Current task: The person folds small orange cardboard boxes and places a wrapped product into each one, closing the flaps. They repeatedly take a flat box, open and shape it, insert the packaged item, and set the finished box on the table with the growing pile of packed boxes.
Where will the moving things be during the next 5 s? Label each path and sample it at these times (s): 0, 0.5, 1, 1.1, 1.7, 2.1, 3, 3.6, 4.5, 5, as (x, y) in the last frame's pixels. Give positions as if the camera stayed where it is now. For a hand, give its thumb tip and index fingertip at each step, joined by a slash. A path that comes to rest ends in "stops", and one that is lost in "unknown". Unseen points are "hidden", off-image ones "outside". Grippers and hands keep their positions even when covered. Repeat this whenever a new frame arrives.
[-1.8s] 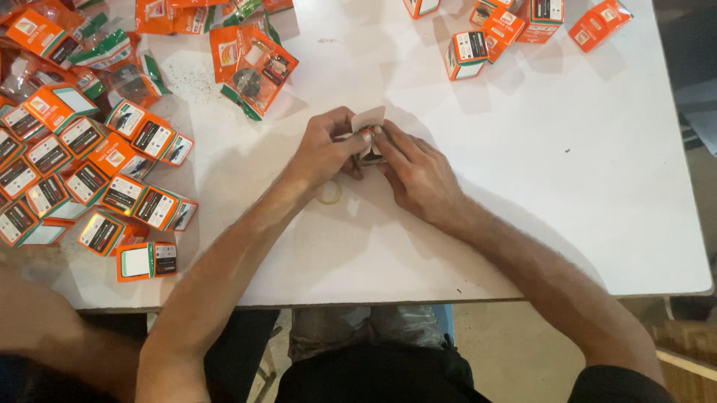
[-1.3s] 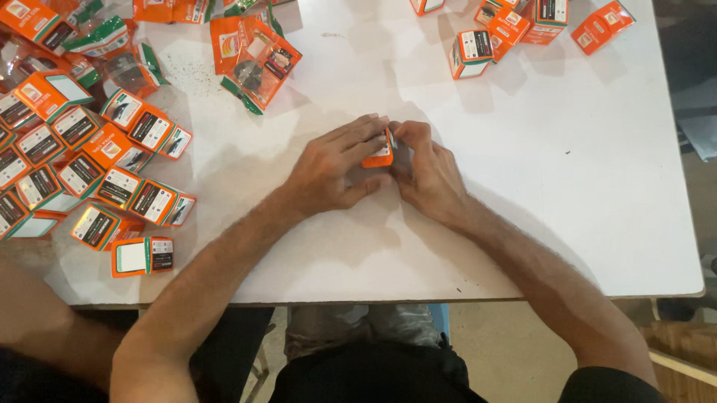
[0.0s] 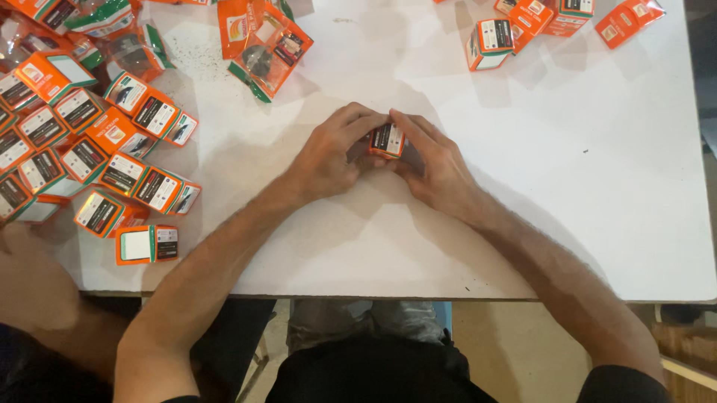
small orange cardboard box: (387, 140) (449, 63) outside stops
small orange cardboard box: hidden hidden hidden hidden hidden hidden (267, 84) (388, 152) (410, 149) (404, 142)
orange and green plastic product packet: (270, 58) (270, 58) (270, 58) (270, 58) (270, 58) (270, 58) (270, 58) (284, 118) (394, 140) (401, 140)
left hand: (381, 165)/(385, 118) (347, 102)/(337, 47) outside outside outside outside outside (375, 96)/(361, 59) (387, 156)/(389, 144) (390, 138)/(394, 125)
right hand: (391, 167)/(392, 110) (441, 83)/(457, 39) (433, 54)/(456, 2) (434, 55)/outside (438, 62)/(448, 10) (440, 62)/(450, 12) (430, 64)/(446, 12) (367, 182)/(370, 130) (390, 160)/(397, 124) (389, 167)/(398, 125)

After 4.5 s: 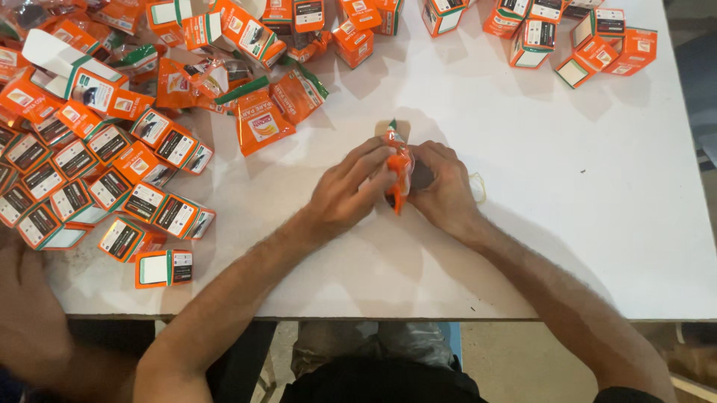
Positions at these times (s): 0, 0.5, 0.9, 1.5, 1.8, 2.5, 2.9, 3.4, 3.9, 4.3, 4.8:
small orange cardboard box: (412, 174) (407, 167) (397, 165) (390, 165) (390, 166) (392, 168) (396, 171) (426, 119) (501, 44) stops
orange and green plastic product packet: hidden hidden hidden hidden hidden hidden hidden hidden hidden (313, 46) (356, 56)
left hand: (390, 182)/(392, 172) (393, 165)/(397, 152) (396, 156)/(396, 144) (375, 166)/(395, 154) (386, 158)/(390, 151) (390, 186)/(395, 170) (385, 189)/(387, 181) (379, 120)/(377, 97) unknown
right hand: (393, 185)/(399, 151) (392, 192)/(400, 152) (392, 191)/(396, 148) (392, 197)/(392, 158) (393, 191)/(398, 161) (399, 190)/(416, 138) (395, 189)/(409, 138) (424, 156)/(424, 128) (419, 148)/(468, 92) (402, 166)/(419, 119) (399, 181)/(408, 137)

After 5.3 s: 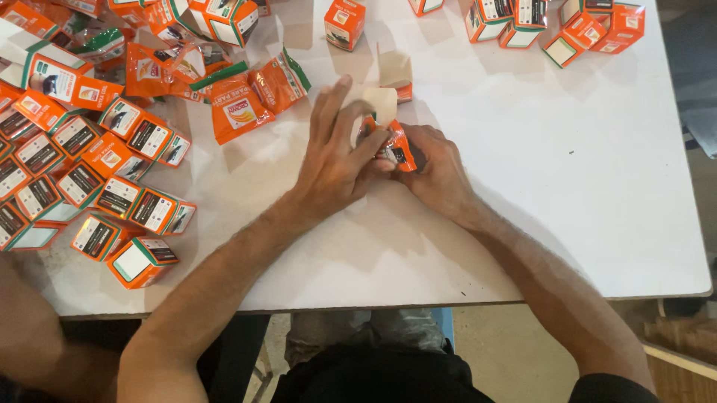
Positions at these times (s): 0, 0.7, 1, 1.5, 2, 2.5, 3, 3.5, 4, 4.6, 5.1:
small orange cardboard box: (392, 146) (382, 141) (376, 141) (376, 144) (384, 148) (385, 149) (387, 154) (383, 158) (386, 153) (378, 149) (505, 62)
left hand: (393, 165)/(386, 132) (380, 134)/(373, 130) (377, 136)/(379, 127) (369, 127)/(380, 125) (380, 167)/(384, 146) (377, 166)/(383, 151) (377, 165)/(383, 154) (379, 164)/(380, 158) (366, 178)/(385, 164) (355, 178)/(371, 160) (344, 165)/(340, 136)
right hand: (386, 172)/(389, 129) (386, 172)/(399, 119) (388, 169)/(388, 125) (390, 170)/(385, 130) (389, 169)/(411, 133) (386, 172)/(399, 133) (384, 173)/(393, 124) (384, 176)/(390, 126) (383, 177)/(387, 116) (380, 179)/(377, 164) (459, 110)/(493, 61)

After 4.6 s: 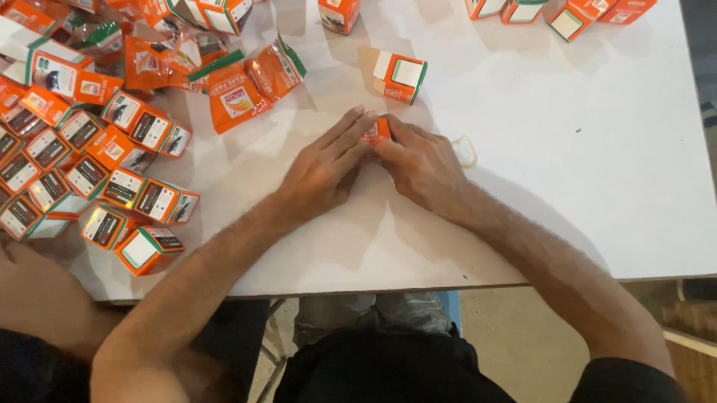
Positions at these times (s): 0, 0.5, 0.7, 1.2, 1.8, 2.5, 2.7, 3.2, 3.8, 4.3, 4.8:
small orange cardboard box: (378, 132) (508, 35) (538, 29) stops
small orange cardboard box: (401, 77) (401, 77) (392, 76) (380, 129) (382, 136) (382, 134) (382, 135) (373, 135) (371, 135) (373, 136) (398, 97)
orange and green plastic product packet: (234, 93) (234, 93) (234, 93) (241, 99) (373, 140) (375, 126) (378, 131) (374, 136) hidden hidden hidden
left hand: (355, 163)/(370, 144) (343, 150)/(338, 120) (331, 135)/(331, 106) (265, 119)/(240, 75) (369, 161)/(377, 123) (376, 147)/(370, 116) (371, 142)/(368, 119) (368, 128)/(356, 98) (366, 126)/(368, 127) (372, 153)/(372, 136) (358, 134)/(363, 103)
right hand: (381, 163)/(377, 149) (460, 89)/(494, 34) (398, 108)/(413, 38) (378, 157)/(385, 111) (381, 163)/(387, 123) (374, 161)/(389, 120) (376, 163)/(387, 122) (379, 163)/(395, 106) (378, 163)/(377, 130) (379, 159)/(392, 122) (404, 114)/(413, 78)

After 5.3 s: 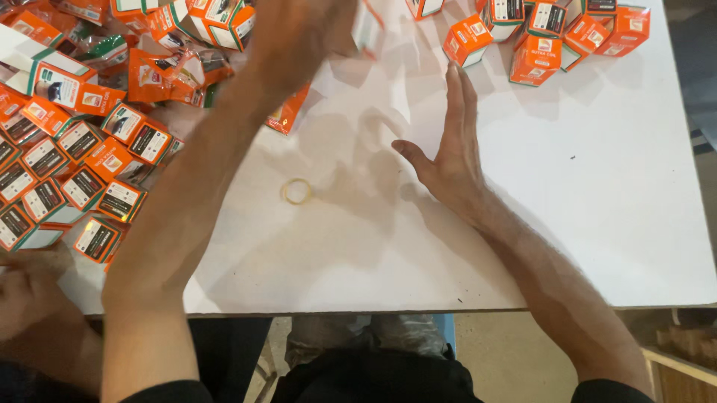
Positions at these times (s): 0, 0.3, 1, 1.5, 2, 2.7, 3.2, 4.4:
small orange cardboard box: (363, 29) (381, 132) (389, 149) (388, 148) (376, 139) (373, 150) (376, 149) (442, 49)
orange and green plastic product packet: (287, 110) (290, 86) (381, 152) (376, 145) (370, 143) hidden hidden hidden
left hand: (356, 52)/(358, 44) (323, 79)/(294, 35) (375, 164)/(382, 145) (383, 151)/(380, 131) (372, 136)/(369, 121) (372, 135)/(377, 136) (367, 168)/(373, 147) (288, 40)/outside
right hand: (396, 144)/(445, 72) (382, 166)/(393, 118) (387, 174)/(385, 138) (381, 175)/(384, 134) (383, 173)/(393, 121) (383, 174)/(379, 150) (382, 170)/(402, 141) (383, 151)/(405, 89)

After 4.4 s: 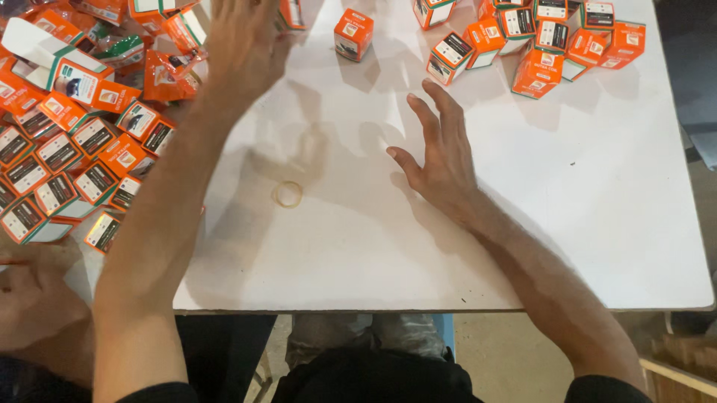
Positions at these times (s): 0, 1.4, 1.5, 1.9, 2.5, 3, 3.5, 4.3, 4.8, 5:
small orange cardboard box: hidden (367, 166) (368, 167) (372, 153) (379, 152) (372, 149) (368, 153) (375, 156) (379, 165) (381, 164)
orange and green plastic product packet: (213, 68) (213, 68) (213, 68) (234, 65) (374, 152) (372, 155) hidden hidden hidden hidden
left hand: (300, 46)/outside (361, 117)/(375, 133) (358, 116)/(370, 139) (248, 78)/(244, 45) (370, 169)/(379, 139) (373, 147)/(365, 132) (360, 148)/(374, 140) (367, 175)/(370, 155) (363, 182)/(366, 173) (356, 190)/(378, 178)
right hand: (389, 155)/(413, 95) (378, 189)/(381, 129) (379, 184)/(374, 131) (381, 179)/(382, 135) (385, 180)/(381, 142) (379, 179)/(383, 134) (382, 178)/(374, 141) (384, 178)/(395, 139) (383, 180)/(386, 148) (383, 180)/(383, 150)

